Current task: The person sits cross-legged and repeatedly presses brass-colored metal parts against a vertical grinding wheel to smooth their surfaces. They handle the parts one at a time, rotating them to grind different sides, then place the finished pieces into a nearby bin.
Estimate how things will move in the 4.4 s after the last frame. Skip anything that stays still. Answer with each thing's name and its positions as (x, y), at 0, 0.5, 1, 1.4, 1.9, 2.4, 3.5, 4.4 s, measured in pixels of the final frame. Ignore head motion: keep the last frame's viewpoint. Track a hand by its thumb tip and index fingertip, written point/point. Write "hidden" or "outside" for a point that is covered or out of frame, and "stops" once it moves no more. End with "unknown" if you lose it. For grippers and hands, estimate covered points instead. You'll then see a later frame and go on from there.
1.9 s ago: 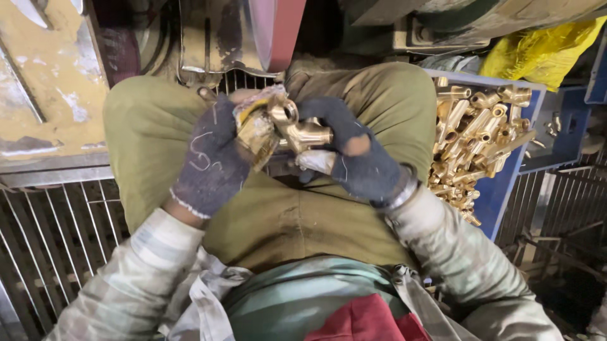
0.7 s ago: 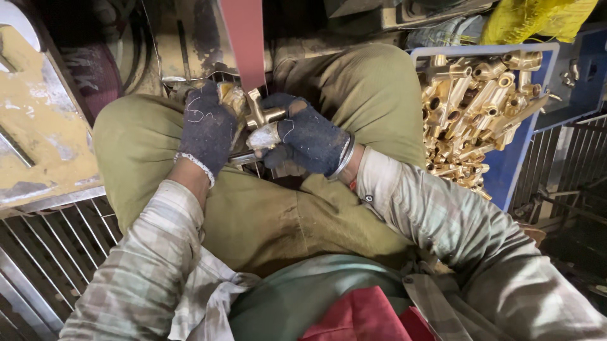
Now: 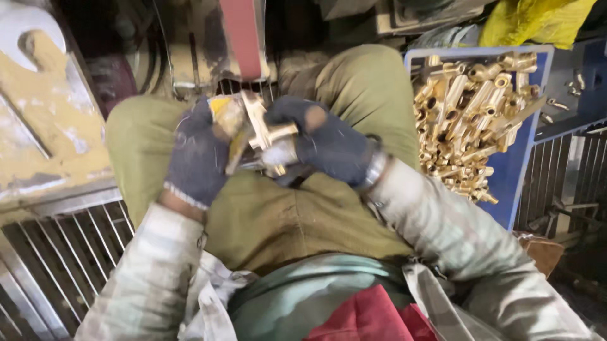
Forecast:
brass faucet body: (264, 131) (299, 202) (290, 148) (278, 102) (258, 88) (258, 89) (284, 134) (249, 86)
left hand: (245, 138)/(243, 114) (265, 216)/(264, 167) (241, 151)/(243, 130) (229, 127)/(228, 100) (223, 113)/(224, 89) (225, 114)/(225, 97) (245, 155)/(232, 118) (230, 102)/(228, 92)
right hand: (270, 149)/(266, 128) (304, 216)/(300, 178) (296, 170)/(294, 109) (295, 121)/(291, 70) (271, 87)/(266, 55) (280, 71)/(270, 61) (299, 164)/(302, 88) (237, 93)/(247, 58)

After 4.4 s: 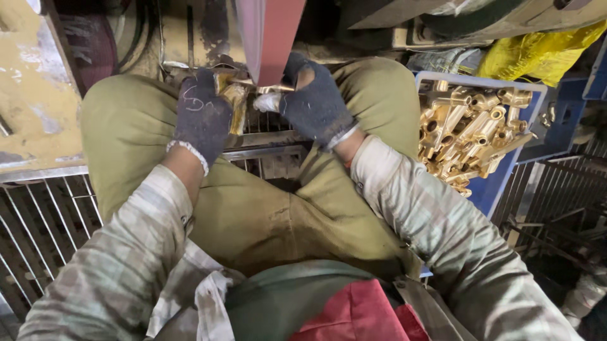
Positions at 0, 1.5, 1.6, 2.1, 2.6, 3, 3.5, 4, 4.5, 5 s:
brass faucet body: (256, 87) (300, 146) (305, 187) (292, 238) (270, 112) (253, 89) (245, 89) (263, 135) (248, 91) (248, 84)
left hand: (230, 98)/(229, 86) (253, 179)/(241, 150) (257, 221)/(254, 187) (267, 228)/(247, 181) (240, 121)/(226, 101) (221, 96)/(215, 79) (220, 97)/(219, 80) (223, 145)/(210, 119) (220, 101)/(219, 83) (213, 97)/(210, 82)
right hand: (247, 98)/(261, 61) (308, 173)/(330, 104) (317, 200)/(348, 139) (283, 255)/(294, 190) (294, 114)/(299, 89) (264, 98)/(278, 80) (262, 92)/(270, 92) (305, 149)/(306, 116) (284, 88)/(284, 83) (280, 65)/(278, 81)

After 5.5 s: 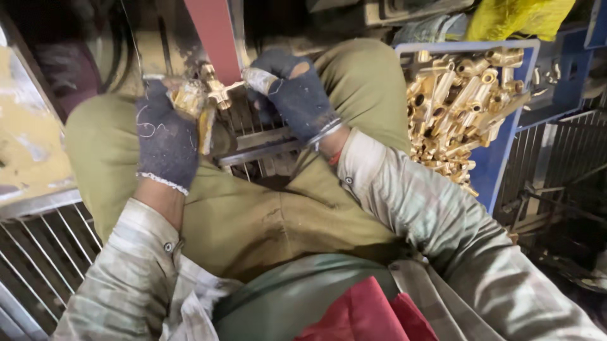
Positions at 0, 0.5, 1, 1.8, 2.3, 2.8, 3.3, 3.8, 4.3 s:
brass faucet body: (220, 90) (218, 98) (286, 147) hidden hidden hidden hidden hidden hidden
brass faucet body: hidden hidden hidden hidden (12, 160) (282, 202) (274, 169) (247, 121) (236, 112)
left hand: (182, 106)/(180, 90) (200, 111)/(192, 97) (238, 193)/(229, 164) outside (9, 183)/outside (235, 209)/(229, 179) (247, 177)/(242, 148) (218, 141)/(225, 126) (232, 136)/(227, 117)
right hand: (245, 76)/(248, 85) (246, 82)/(248, 94) (334, 135)/(314, 106) (431, 177)/(443, 167) (362, 195)/(356, 167) (289, 241)/(276, 185) (274, 195)/(276, 127) (245, 159)/(240, 93) (236, 128)/(235, 94)

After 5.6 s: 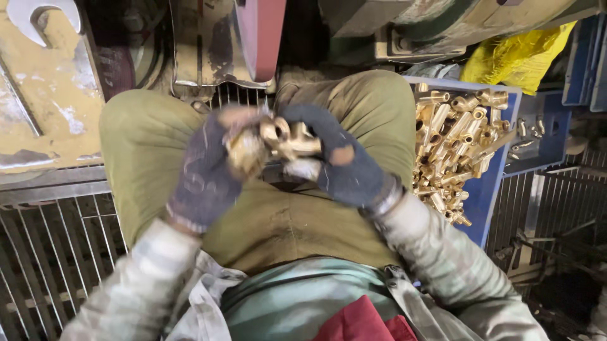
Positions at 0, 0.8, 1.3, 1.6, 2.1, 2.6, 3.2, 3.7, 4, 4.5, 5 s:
brass faucet body: (290, 138) (282, 133) (269, 111) (267, 107) (264, 112) (259, 101) (299, 198) (288, 157) (287, 106) (273, 89) (255, 90)
left hand: (259, 145)/(261, 119) (269, 126)/(278, 114) (250, 112)/(251, 99) (237, 105)/(239, 91) (240, 113)/(244, 108) (244, 113)/(247, 103) (262, 211)/(268, 168) (253, 160)/(239, 133) (251, 119)/(237, 98) (224, 96)/(234, 90) (238, 108)/(235, 105)
right hand: (292, 171)/(290, 121) (281, 158)/(283, 121) (266, 140)/(269, 100) (262, 133)/(262, 99) (260, 116)/(254, 105) (259, 93)/(254, 103) (296, 205)/(297, 171) (290, 185)/(297, 128) (297, 131)/(305, 72) (276, 103)/(277, 53) (267, 91)/(269, 83)

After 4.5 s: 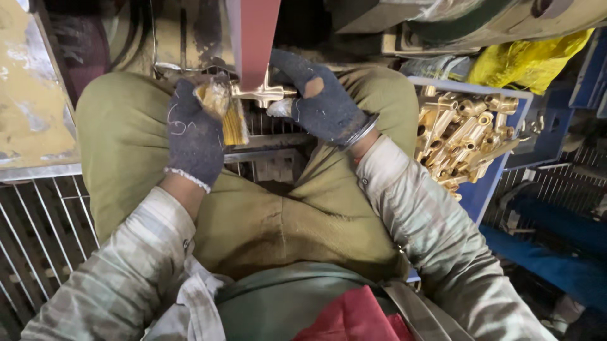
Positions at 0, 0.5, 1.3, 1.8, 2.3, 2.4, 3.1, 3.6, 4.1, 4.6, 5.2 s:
brass faucet body: (260, 94) (241, 89) (266, 107) (251, 95) (261, 92) (262, 94) (254, 96) (252, 96) (253, 95) (278, 161) (269, 212)
left hand: (204, 99)/(215, 91) (221, 105)/(218, 102) (243, 122)/(227, 92) (229, 107)/(219, 93) (223, 102)/(218, 90) (225, 105)/(220, 96) (234, 108)/(222, 87) (221, 107)/(215, 91) (209, 113)/(214, 95) (244, 186)/(238, 158) (223, 241)/(218, 197)
right hand: (263, 115)/(265, 55) (253, 98)/(255, 86) (283, 118)/(285, 81) (278, 83)/(268, 74) (282, 72)/(277, 91) (284, 73)/(278, 92) (277, 96)/(270, 76) (276, 83)/(270, 72) (275, 100)/(269, 84) (292, 184)/(295, 125) (303, 225)/(304, 190)

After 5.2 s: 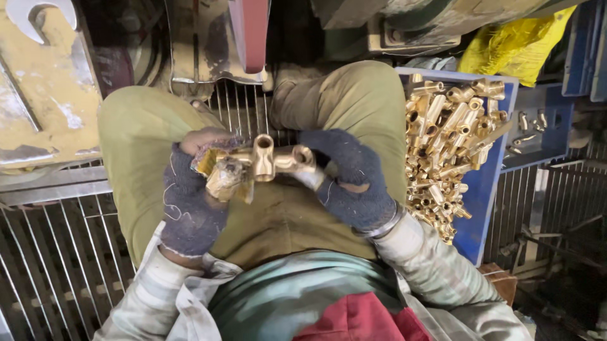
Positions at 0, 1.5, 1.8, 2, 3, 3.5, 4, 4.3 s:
brass faucet body: (271, 158) (236, 84) (248, 97) (253, 88) (246, 83) (244, 86) (246, 111) (228, 153)
left hand: (232, 183)/(227, 152) (214, 83)/(219, 84) (214, 110)/(207, 94) (220, 104)/(211, 82) (208, 99)/(217, 87) (208, 113)/(210, 108) (220, 133)/(208, 110) (187, 167)/(170, 138)
right hand: (302, 169)/(300, 135) (255, 83)/(264, 87) (289, 110)/(287, 91) (289, 99)/(291, 75) (271, 69)/(271, 79) (268, 71)/(267, 81) (285, 100)/(282, 89) (290, 153)/(287, 124)

